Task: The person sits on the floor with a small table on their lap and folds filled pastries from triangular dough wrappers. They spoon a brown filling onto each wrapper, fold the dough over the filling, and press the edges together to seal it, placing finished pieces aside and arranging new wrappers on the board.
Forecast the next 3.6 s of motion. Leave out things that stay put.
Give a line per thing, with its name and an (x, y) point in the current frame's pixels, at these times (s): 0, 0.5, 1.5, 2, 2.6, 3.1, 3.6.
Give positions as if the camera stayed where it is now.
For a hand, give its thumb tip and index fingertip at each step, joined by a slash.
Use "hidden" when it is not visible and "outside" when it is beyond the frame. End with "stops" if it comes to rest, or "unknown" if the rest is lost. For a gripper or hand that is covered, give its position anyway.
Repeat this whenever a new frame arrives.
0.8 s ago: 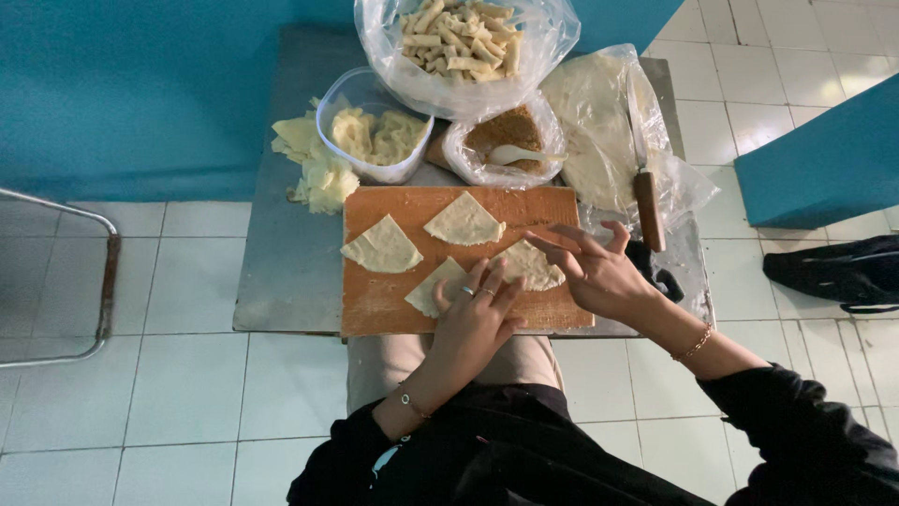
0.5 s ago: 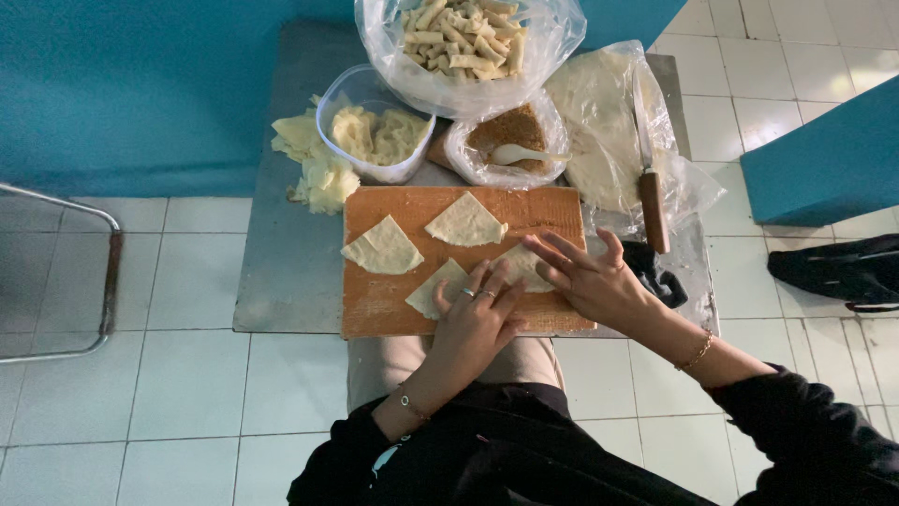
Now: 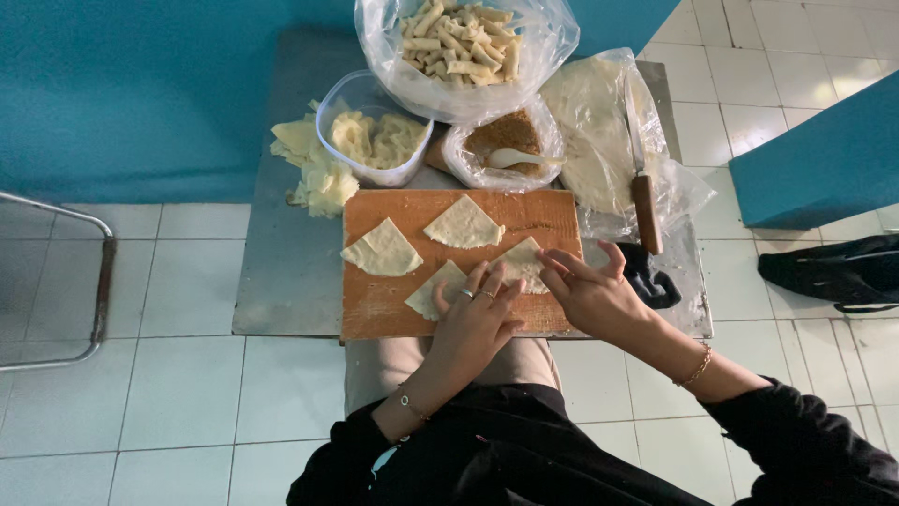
right hand: (562, 286)/(547, 267) (549, 296)/(535, 280) (349, 133)/(356, 112) (447, 172)/(443, 147) (565, 279)/(535, 239) (558, 279)/(530, 245) (566, 275)/(542, 250)

